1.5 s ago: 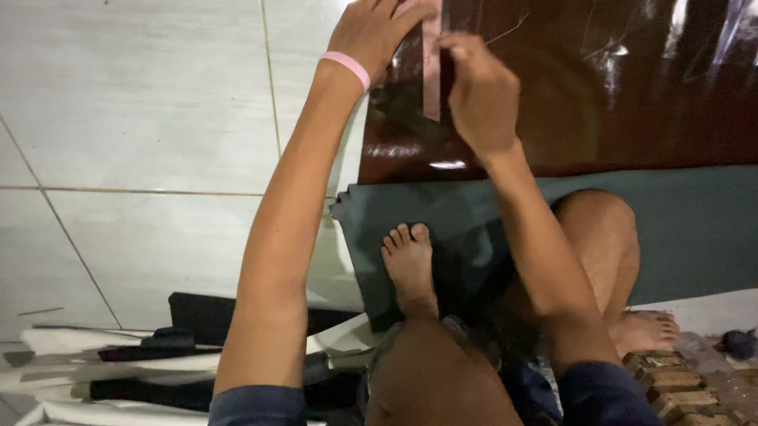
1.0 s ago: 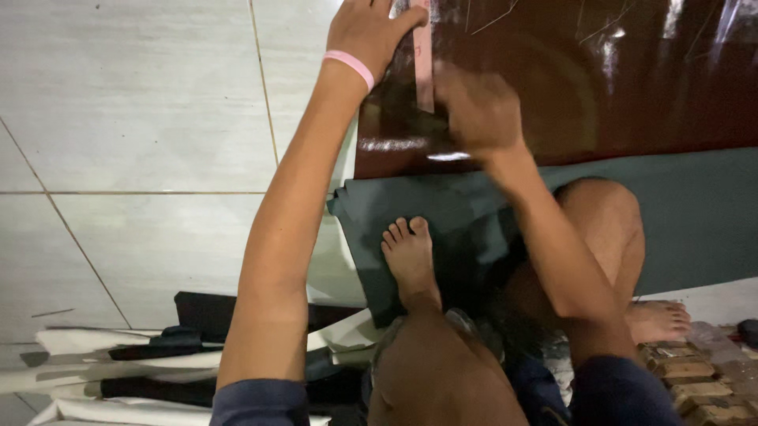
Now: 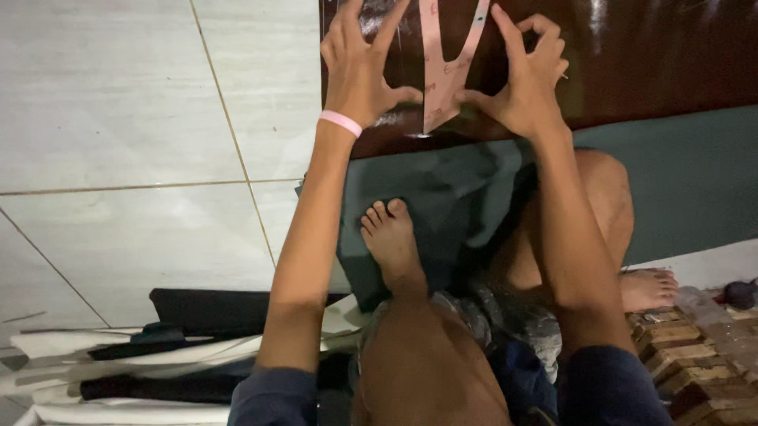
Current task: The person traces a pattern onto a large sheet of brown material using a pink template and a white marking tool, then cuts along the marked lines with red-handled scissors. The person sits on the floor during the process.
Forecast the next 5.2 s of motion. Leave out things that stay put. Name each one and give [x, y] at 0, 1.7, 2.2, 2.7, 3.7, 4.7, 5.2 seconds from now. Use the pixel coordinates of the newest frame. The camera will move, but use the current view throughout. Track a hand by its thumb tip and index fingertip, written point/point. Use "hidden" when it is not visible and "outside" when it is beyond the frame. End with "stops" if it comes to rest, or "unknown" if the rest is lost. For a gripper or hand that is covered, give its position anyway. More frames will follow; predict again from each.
pink forked paper template: [445, 73] [437, 71] [438, 71] [437, 71] [436, 71] [436, 48] [425, 16]
right hand: [463, 102]/[496, 19] [459, 105]/[487, 34] [457, 109]/[487, 36] [457, 109]/[487, 37] [453, 110]/[484, 32] [435, 115]/[410, 117] unknown

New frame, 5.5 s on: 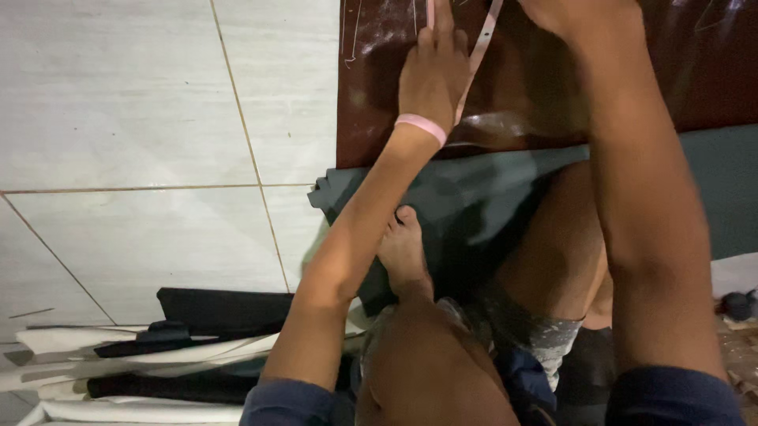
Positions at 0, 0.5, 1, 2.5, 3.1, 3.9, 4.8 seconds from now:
pink forked paper template: [471, 57] [460, 73] [453, 36] [457, 78] [457, 72] [542, 24] [535, 16]
thin white marking pen: hidden hidden outside [504, 41] [640, 80] [664, 107] [649, 65]
left hand: [450, 69]/[451, 35] [447, 68]/[457, 28] [453, 78]/[496, 11] [437, 50]/[482, 16] [445, 84]/[470, 75] [507, 60]/[499, 16] [484, 107]/[503, 52]

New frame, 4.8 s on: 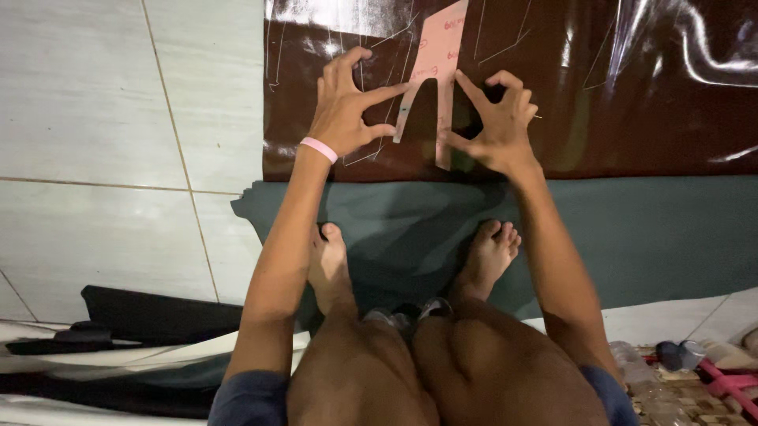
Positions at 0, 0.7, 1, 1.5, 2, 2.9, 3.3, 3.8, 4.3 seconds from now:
left hand: [395, 138]/[406, 91] [393, 146]/[404, 94] [398, 129]/[401, 94] [397, 133]/[451, 85] [421, 126]/[454, 84] [442, 124]/[440, 108] [421, 117]/[440, 118] [401, 108]/[433, 70] [416, 108]/[445, 102]
right hand: [440, 143]/[462, 81] [436, 148]/[459, 84] [438, 146]/[460, 83] [483, 82]/[471, 71] [422, 117]/[408, 112] [497, 65]/[481, 50] [465, 196]/[447, 184] [431, 165]/[416, 158] [465, 164]/[451, 150]

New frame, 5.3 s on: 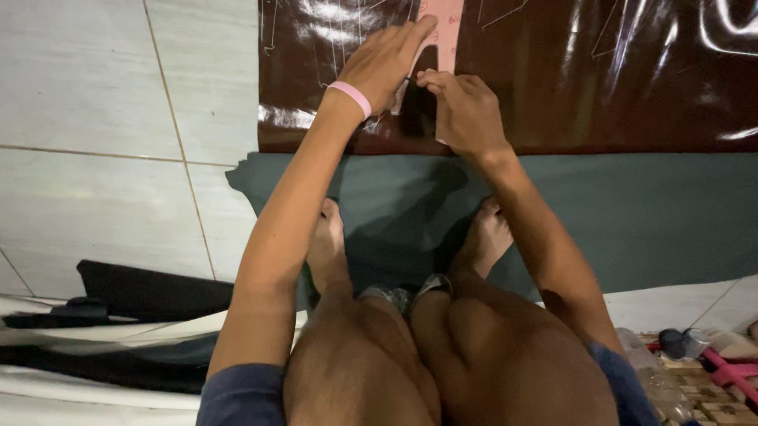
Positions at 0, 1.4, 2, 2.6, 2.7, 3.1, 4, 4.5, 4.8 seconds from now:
pink forked paper template: [439, 30] [477, 110] [496, 89] [532, 76] [534, 76] [506, 91] [486, 97] [478, 98] [476, 98]
thin white marking pen: [412, 78] [583, 116] [592, 114] [632, 106] [632, 109] [601, 125] [590, 122] [583, 120] [583, 121]
left hand: [393, 93]/[428, 19] [399, 124]/[416, 96] [500, 106]/[485, 37] unknown
right hand: [435, 88]/[424, 80] [486, 133]/[526, 68] [495, 119]/[538, 61] [540, 109]/[589, 47] [535, 112]/[585, 50] [510, 123]/[549, 77] [495, 134]/[532, 80] [482, 133]/[519, 77] [480, 135]/[517, 78]

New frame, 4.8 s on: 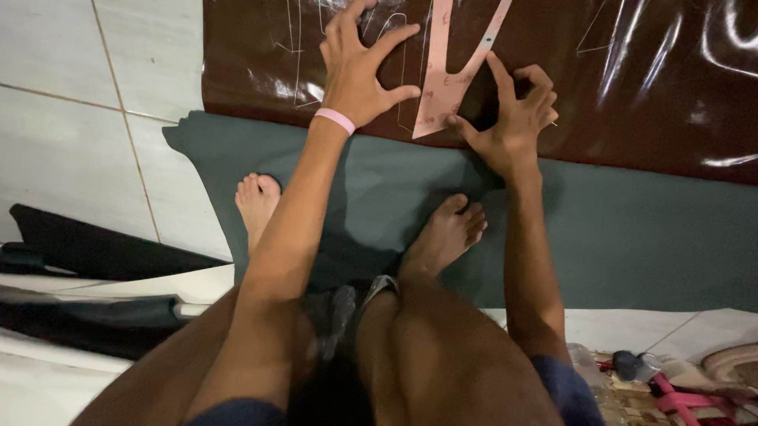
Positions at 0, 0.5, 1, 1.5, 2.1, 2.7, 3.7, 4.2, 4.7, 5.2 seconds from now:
pink forked paper template: [445, 82] [443, 81] [450, 82] [452, 84] [452, 81] [439, 32] [394, 22] stops
thin white marking pen: [554, 123] [550, 127] [550, 126] [549, 126] [549, 124] hidden [504, 116] stops
left hand: [415, 97]/[413, 33] [418, 104]/[424, 23] [429, 103]/[434, 25] [361, 33]/[329, 4] [309, 12]/outside [413, 54]/[378, 11] [359, 67]/[353, 12] [358, 76]/[363, 12] stops
right hand: [446, 124]/[491, 64] [442, 125]/[488, 61] [446, 126]/[494, 62] [445, 130]/[494, 62] [445, 128]/[490, 59] [472, 52]/[497, 7] [416, 122]/[424, 76] [408, 119]/[423, 73] stops

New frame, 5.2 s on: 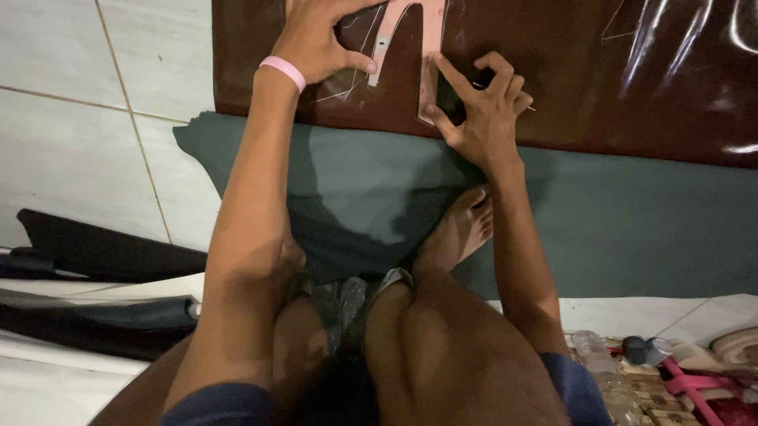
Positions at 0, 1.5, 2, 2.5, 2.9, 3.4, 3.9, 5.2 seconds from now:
pink forked paper template: [415, 8] [415, 7] [437, 15] [520, 43] [525, 44] [528, 50] [553, 51] [552, 49]
thin white marking pen: [527, 108] [528, 108] [544, 117] [601, 132] [607, 129] [615, 126] [641, 110] [639, 108]
left hand: [375, 74]/[380, 0] [370, 76]/outside [389, 47]/[370, 5] [526, 45]/[527, 35] [499, 39]/[514, 28] [477, 70]/[478, 20] [485, 57]/[461, 24] [483, 61]/[462, 24]
right hand: [424, 114]/[439, 65] [420, 113]/[439, 66] [450, 107]/[494, 52] [519, 100]/[579, 58] [540, 97]/[581, 68] [512, 122]/[552, 71] [546, 100]/[575, 55] [541, 110]/[566, 66]

